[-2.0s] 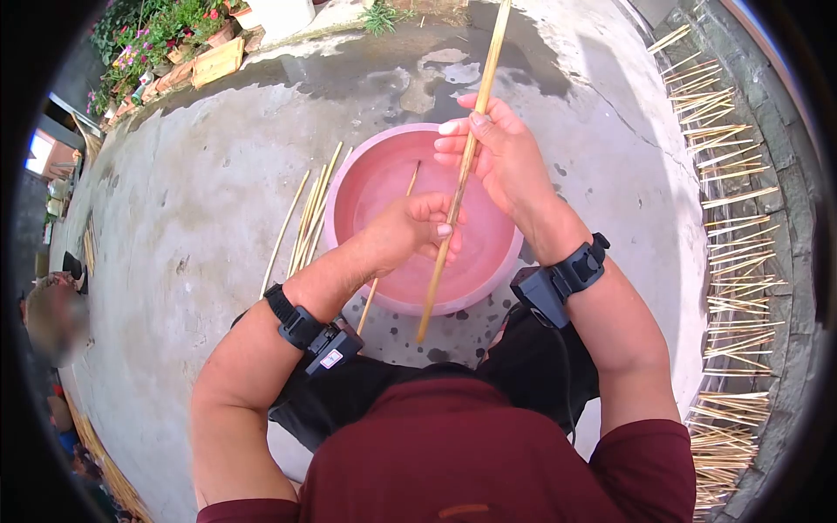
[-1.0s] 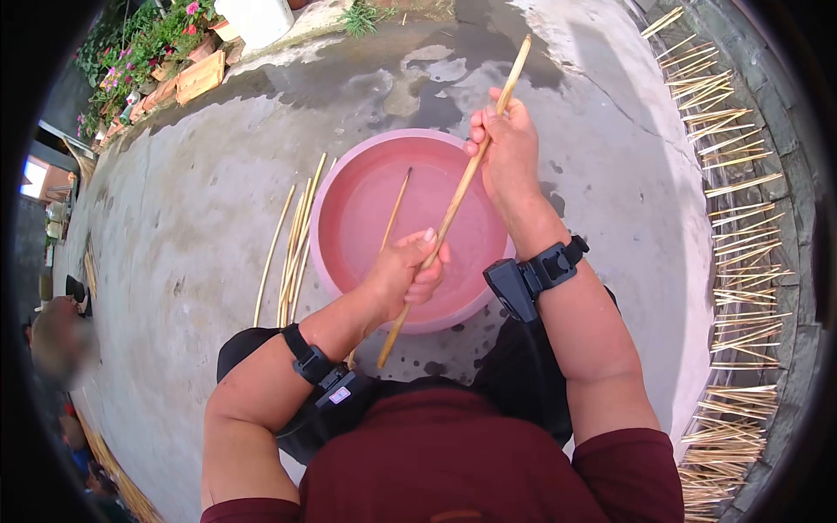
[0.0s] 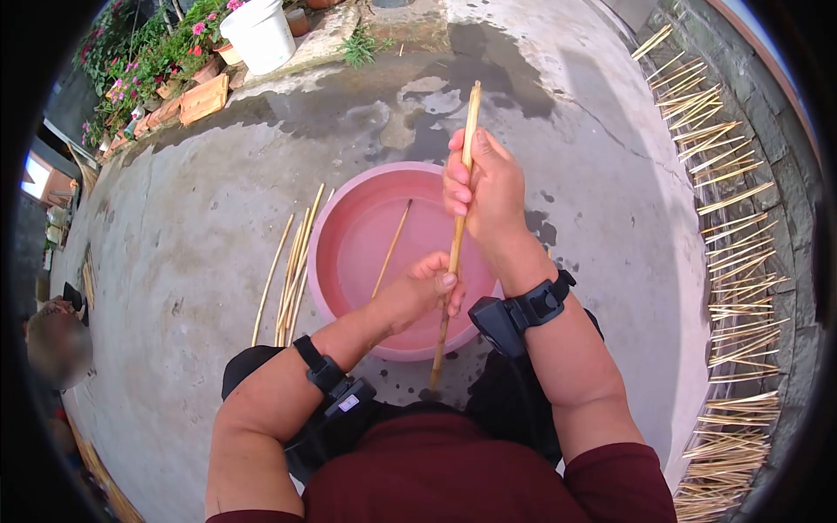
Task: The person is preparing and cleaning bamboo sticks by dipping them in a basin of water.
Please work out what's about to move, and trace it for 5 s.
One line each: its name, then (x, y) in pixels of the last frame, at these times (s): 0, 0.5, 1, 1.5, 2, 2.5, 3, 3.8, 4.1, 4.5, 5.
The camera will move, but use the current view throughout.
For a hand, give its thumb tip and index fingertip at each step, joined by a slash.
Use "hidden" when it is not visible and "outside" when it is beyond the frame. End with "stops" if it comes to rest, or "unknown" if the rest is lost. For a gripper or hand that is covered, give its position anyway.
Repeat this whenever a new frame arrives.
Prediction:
thick bamboo stick with brown patch: (458, 235) (433, 239) (432, 243) (458, 262) (460, 260) (440, 255) (456, 257) (442, 250) (475, 222) (426, 214) (406, 279)
left hand: (455, 274)/(458, 278) (434, 239)/(443, 241) (433, 251)/(445, 251) (461, 281)/(470, 281) (457, 272)/(474, 274) (430, 251)/(447, 264) (426, 278)/(429, 297) (362, 271)/(347, 263) (367, 226)/(376, 211) (419, 267)/(424, 266) (377, 273)/(369, 264)
right hand: (481, 130)/(454, 144) (430, 196)/(415, 153) (432, 182)/(426, 154) (466, 144)/(451, 175) (465, 145)/(444, 162) (468, 153)/(459, 144) (589, 129)/(586, 127) (483, 254)/(496, 248) (477, 183)/(468, 192) (428, 193)/(424, 193) (457, 257)/(462, 254)

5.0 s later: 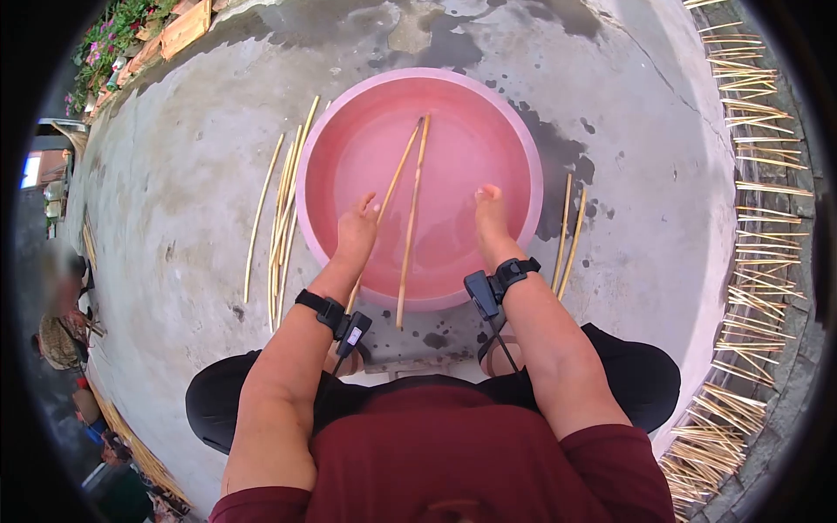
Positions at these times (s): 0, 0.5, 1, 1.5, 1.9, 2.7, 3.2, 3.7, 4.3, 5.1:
thick bamboo stick with brown patch: (413, 216) (406, 198) (412, 197) (430, 103) (564, 136) (553, 155) (496, 151) (516, 169) (501, 155) (550, 142)
thin bamboo stick with dark tip: (378, 220) (402, 225) (407, 220) (384, 125) (308, 106) (572, 138) (542, 136) (545, 161) (550, 145) (576, 137)
left hand: (377, 209)/(368, 196) (400, 189)/(410, 206) (415, 185)/(423, 190) (395, 131)/(408, 130) (215, 110)/(221, 103) (334, 198)/(343, 194) (500, 148)/(500, 122) (388, 177)/(387, 171) (503, 155)/(506, 138) (459, 154)/(475, 166)
right hand: (478, 190)/(485, 186) (433, 156)/(423, 154) (421, 158)/(412, 162) (434, 77)/(427, 79) (554, 135)/(557, 121) (580, 127)/(569, 133) (525, 125)/(515, 133) (587, 147)/(572, 151) (525, 137)/(520, 137) (618, 137)/(614, 128)

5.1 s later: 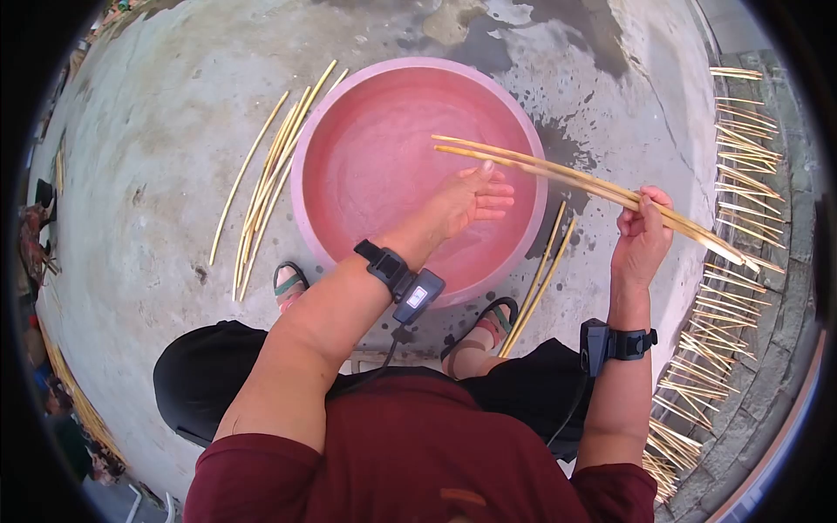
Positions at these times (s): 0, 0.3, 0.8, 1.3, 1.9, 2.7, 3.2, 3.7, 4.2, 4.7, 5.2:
thick bamboo stick with brown patch: (588, 187) (597, 206) (538, 196) (569, 203) (538, 113) (345, 145) (320, 154) (383, 79) (467, 221) (523, 195) (590, 195)
thin bamboo stick with dark tip: (608, 187) (615, 201) (553, 194) (581, 202) (534, 95) (338, 133) (309, 142) (390, 68) (487, 181) (556, 176) (594, 213)
left hand: (490, 166)/(500, 182) (348, 182)/(354, 181) (523, 190)/(522, 183) (387, 169)/(398, 170) (499, 51)/(510, 62) (369, 145)/(373, 140) (344, 147)/(343, 146) (347, 50)/(356, 48) (479, 252)/(476, 228) (502, 231)/(511, 217) (516, 229)/(522, 229)
right hand: (646, 200)/(645, 191) (643, 205)/(636, 202) (593, 204)/(587, 203) (600, 204)/(594, 200) (628, 177)/(601, 168) (497, 199)/(494, 195) (435, 161)/(415, 163) (522, 156)/(506, 154) (502, 266)/(513, 189) (529, 219)/(529, 196) (637, 182)/(626, 170)

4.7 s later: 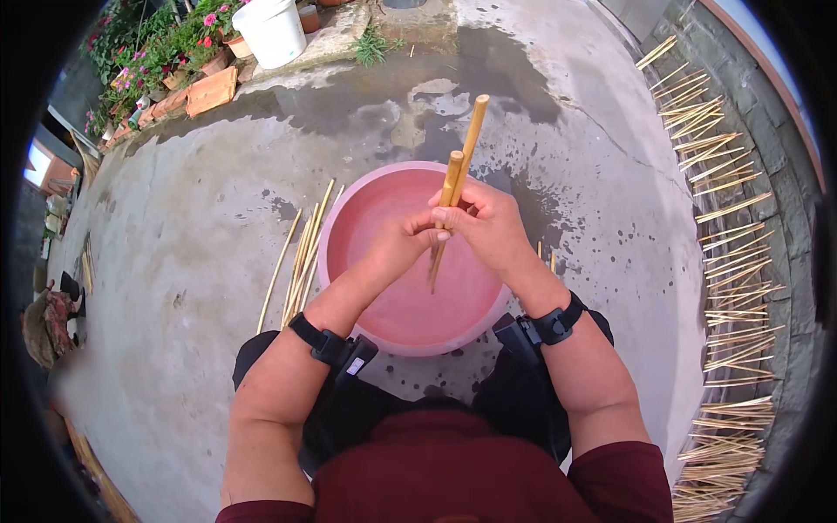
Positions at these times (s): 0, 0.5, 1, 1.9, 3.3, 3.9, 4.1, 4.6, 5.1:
thick bamboo stick with brown patch: (443, 209) (484, 197) (494, 220) (471, 235) (572, 191) (541, 198) (539, 196) (534, 189) (527, 194)
thin bamboo stick with dark tip: (456, 194) (492, 206) (505, 226) (479, 242) (576, 201) (549, 204) (542, 199) stops
left hand: (446, 237)/(451, 229) (459, 238)/(466, 239) (467, 263)/(470, 263) (476, 250)/(480, 252) (413, 264)/(411, 278) (439, 247)/(434, 264) (438, 253)/(431, 272) (432, 241)/(433, 255) (433, 222)/(441, 247)
right hand: (440, 212)/(440, 205) (491, 173)/(488, 172) (550, 141)/(542, 147) (483, 178)/(490, 191) (609, 165)/(602, 177) (576, 161)/(572, 174) (572, 159)/(568, 173) (581, 152)/(572, 164) (563, 154)/(555, 169)

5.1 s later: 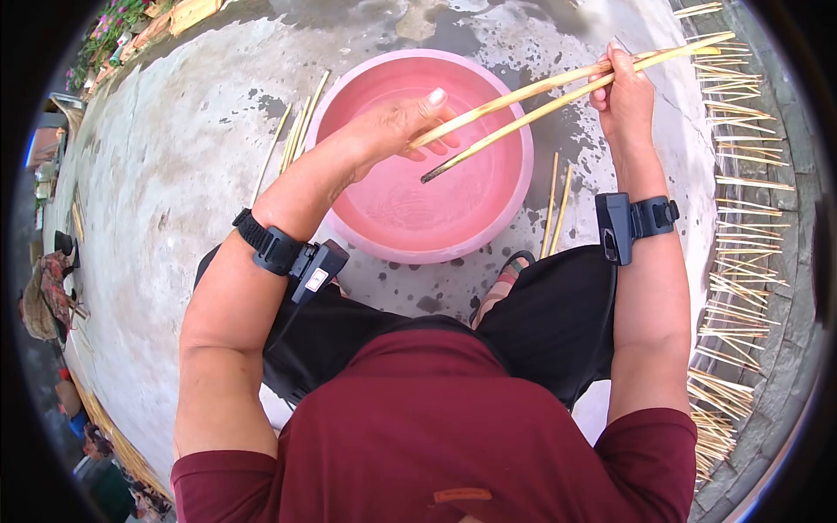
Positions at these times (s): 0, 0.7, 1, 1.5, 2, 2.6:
thick bamboo stick with brown patch: (569, 77) (481, 74) (495, 90) (521, 84) (507, 113) (481, 86)
thin bamboo stick with dark tip: (575, 94) (506, 86) (509, 94) (531, 91) (521, 122) (470, 97)
left hand: (444, 91)/(451, 128) (473, 111)/(463, 139) (482, 120)/(472, 149) (473, 138)/(460, 160) (438, 139)/(434, 133) (431, 56)/(426, 46)
right hand: (614, 46)/(602, 61) (530, 21)/(501, 32) (547, 19)/(524, 35) (555, 23)/(533, 38) (467, 125)/(467, 115) (468, 102)/(478, 120)

